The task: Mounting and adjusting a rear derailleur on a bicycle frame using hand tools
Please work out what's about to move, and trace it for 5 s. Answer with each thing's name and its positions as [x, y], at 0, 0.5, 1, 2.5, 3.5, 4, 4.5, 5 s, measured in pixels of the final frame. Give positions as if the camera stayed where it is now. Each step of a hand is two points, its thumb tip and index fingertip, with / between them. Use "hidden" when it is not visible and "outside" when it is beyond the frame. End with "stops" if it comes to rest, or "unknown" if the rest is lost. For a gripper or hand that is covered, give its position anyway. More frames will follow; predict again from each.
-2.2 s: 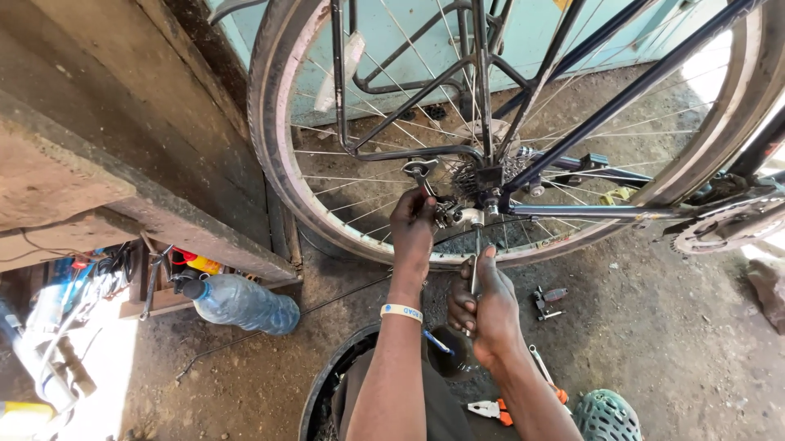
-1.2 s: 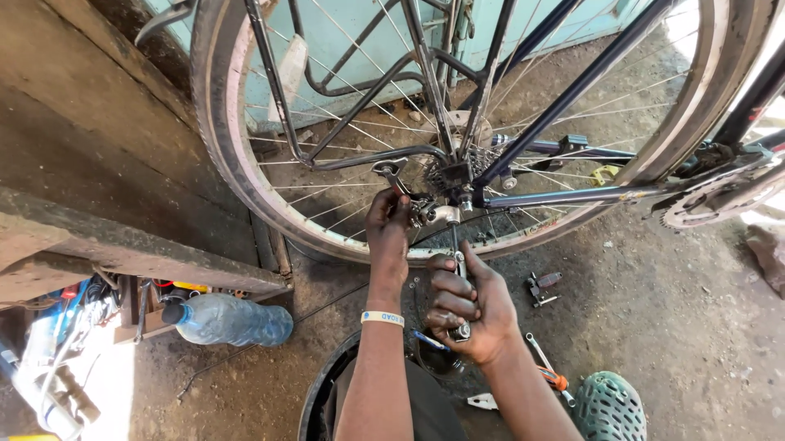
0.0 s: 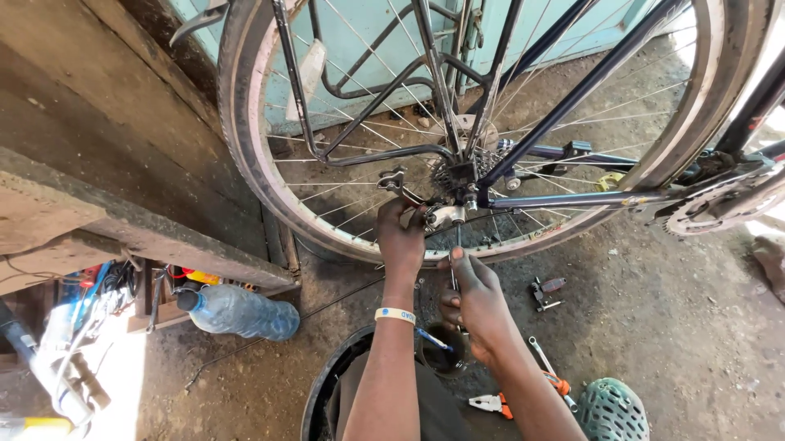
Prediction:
silver folding hex multi-tool: [456, 279] [460, 282] [480, 278] [451, 298] [459, 271] [513, 313] stops
orange and black screwdriver: [551, 380] [551, 380] [551, 380] [551, 380] [551, 380] [551, 380] [551, 380] [527, 362]
silver rear derailleur: [429, 214] [435, 216] [445, 215] [427, 221] [431, 214] stops
left hand: [422, 207]/[419, 207] [427, 206]/[443, 202] [447, 216]/[451, 204] [429, 239]/[419, 221] [430, 227]/[425, 213] [433, 224]/[430, 210] [433, 217]/[431, 201] [427, 217]/[432, 205]
right hand: [460, 247]/[442, 271] [458, 252]/[440, 271] [477, 247]/[455, 260] [470, 252]/[440, 256] [468, 247]/[449, 257] [505, 326]/[517, 316] [509, 346]/[506, 329] [538, 390]/[531, 351]

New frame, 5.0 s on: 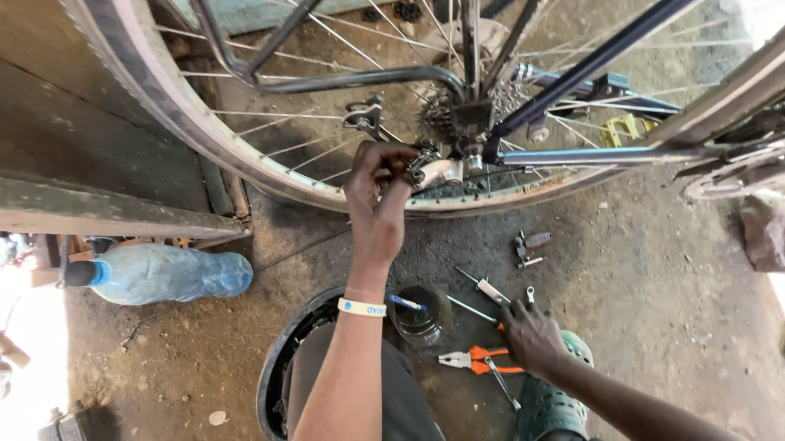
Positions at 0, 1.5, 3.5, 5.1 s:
orange and black screwdriver: [502, 326] [748, 110] hidden hidden
silver rear derailleur: [420, 167] [424, 162] [432, 161] [436, 164]
left hand: [408, 178]/[417, 161] [399, 172]/[434, 153] [400, 172]/[393, 156] [414, 171]/[416, 152]
right hand: [507, 346]/[504, 308] [684, 149]/[685, 129] unknown

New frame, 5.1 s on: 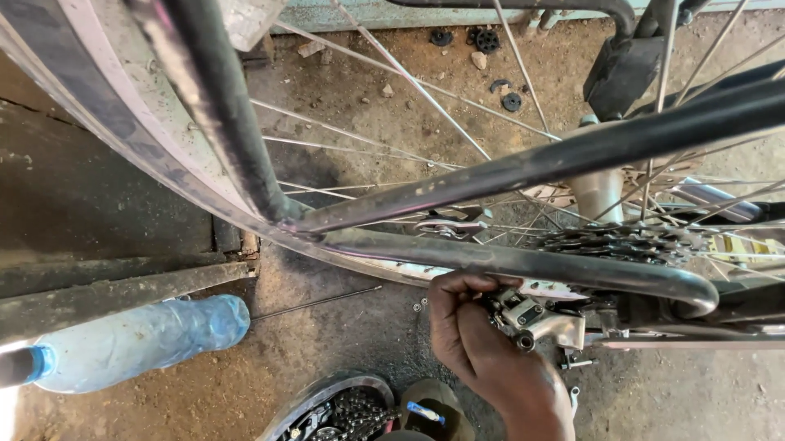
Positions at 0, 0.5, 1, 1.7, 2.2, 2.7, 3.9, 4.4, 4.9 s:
orange and black screwdriver: hidden hidden [741, 363] [706, 348] [770, 392] [760, 418] outside hidden hidden
silver rear derailleur: [521, 314] [518, 316] [526, 338] [518, 346] [497, 336] [500, 331] [546, 414] [537, 368] [527, 364]
left hand: [484, 308]/[496, 290] [480, 305]/[492, 294] [481, 329]/[526, 326] [493, 362]/[517, 343] [492, 366]/[483, 334] [486, 364]/[496, 314] [531, 385]/[548, 368] [489, 354]/[580, 338] [474, 346]/[549, 334]

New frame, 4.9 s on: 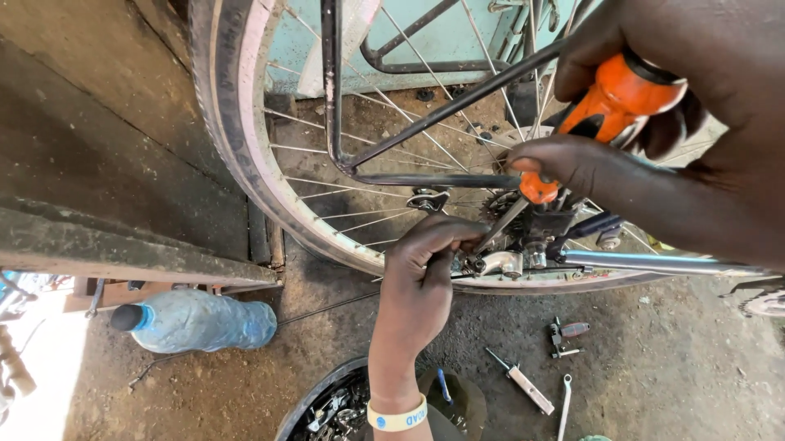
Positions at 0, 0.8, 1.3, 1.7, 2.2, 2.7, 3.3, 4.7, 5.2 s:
orange and black screwdriver: hidden [543, 201] [541, 186] [536, 194] [523, 217] [531, 222] [519, 217] [528, 210] [534, 206]
silver rear derailleur: [481, 260] [479, 261] [479, 262] [485, 262] [477, 277] [474, 275] [479, 277] [476, 271] [476, 270]
left hand: [450, 259]/[488, 233] [464, 253]/[489, 236] [468, 260]/[490, 237] [463, 268]/[482, 240] [443, 282]/[464, 262] [449, 287]/[461, 262] [469, 293]/[471, 265] [476, 290]/[468, 255] [475, 287]/[468, 254]

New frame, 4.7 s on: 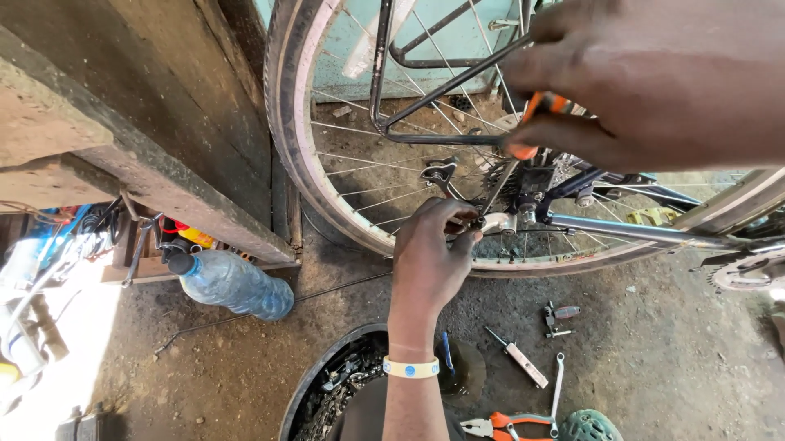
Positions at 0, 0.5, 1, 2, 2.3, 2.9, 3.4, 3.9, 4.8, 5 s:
left hand: [480, 237]/[474, 209] [479, 235]/[474, 208] [479, 235]/[474, 211] [478, 235]/[473, 209] [478, 234]/[474, 211] [479, 233]/[473, 207] [479, 233]/[473, 209] [477, 232]/[474, 208] [487, 237]/[488, 195] [487, 236]/[487, 196]
right hand: [527, 136]/[544, 103] [515, 136]/[571, 96] [534, 142]/[519, 95] [550, 134]/[534, 124] [541, 166]/[545, 82] [523, 149]/[541, 87] [548, 127]/[517, 101] [549, 142]/[514, 98] [562, 134]/[537, 93] [561, 132]/[533, 88]

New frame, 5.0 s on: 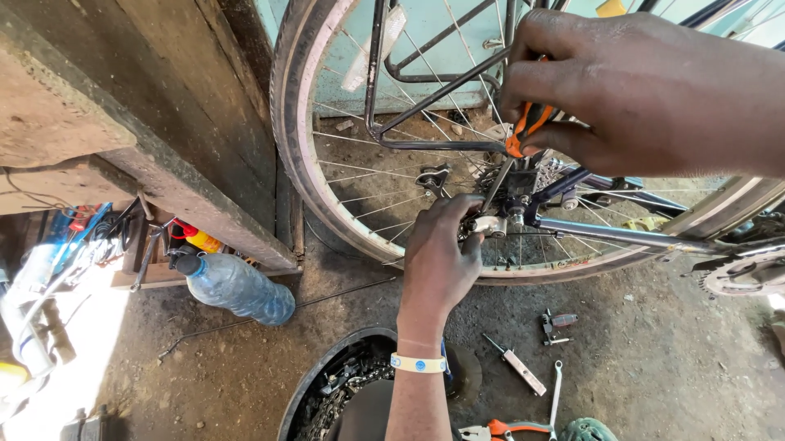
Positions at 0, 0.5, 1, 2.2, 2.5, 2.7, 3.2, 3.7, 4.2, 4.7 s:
left hand: [479, 239]/[478, 201] [481, 238]/[478, 201] [483, 240]/[476, 207] [454, 207]/[444, 199] [459, 203]/[456, 207] [457, 205]/[452, 208] [457, 205]/[456, 202] stops
right hand: [541, 138]/[514, 99] [534, 137]/[511, 101] [526, 148]/[501, 116] [520, 141]/[519, 74] [532, 139]/[536, 93] [540, 153]/[525, 88] [525, 153]/[516, 95] [516, 156]/[523, 76] [510, 152]/[560, 82] [505, 140]/[544, 84]

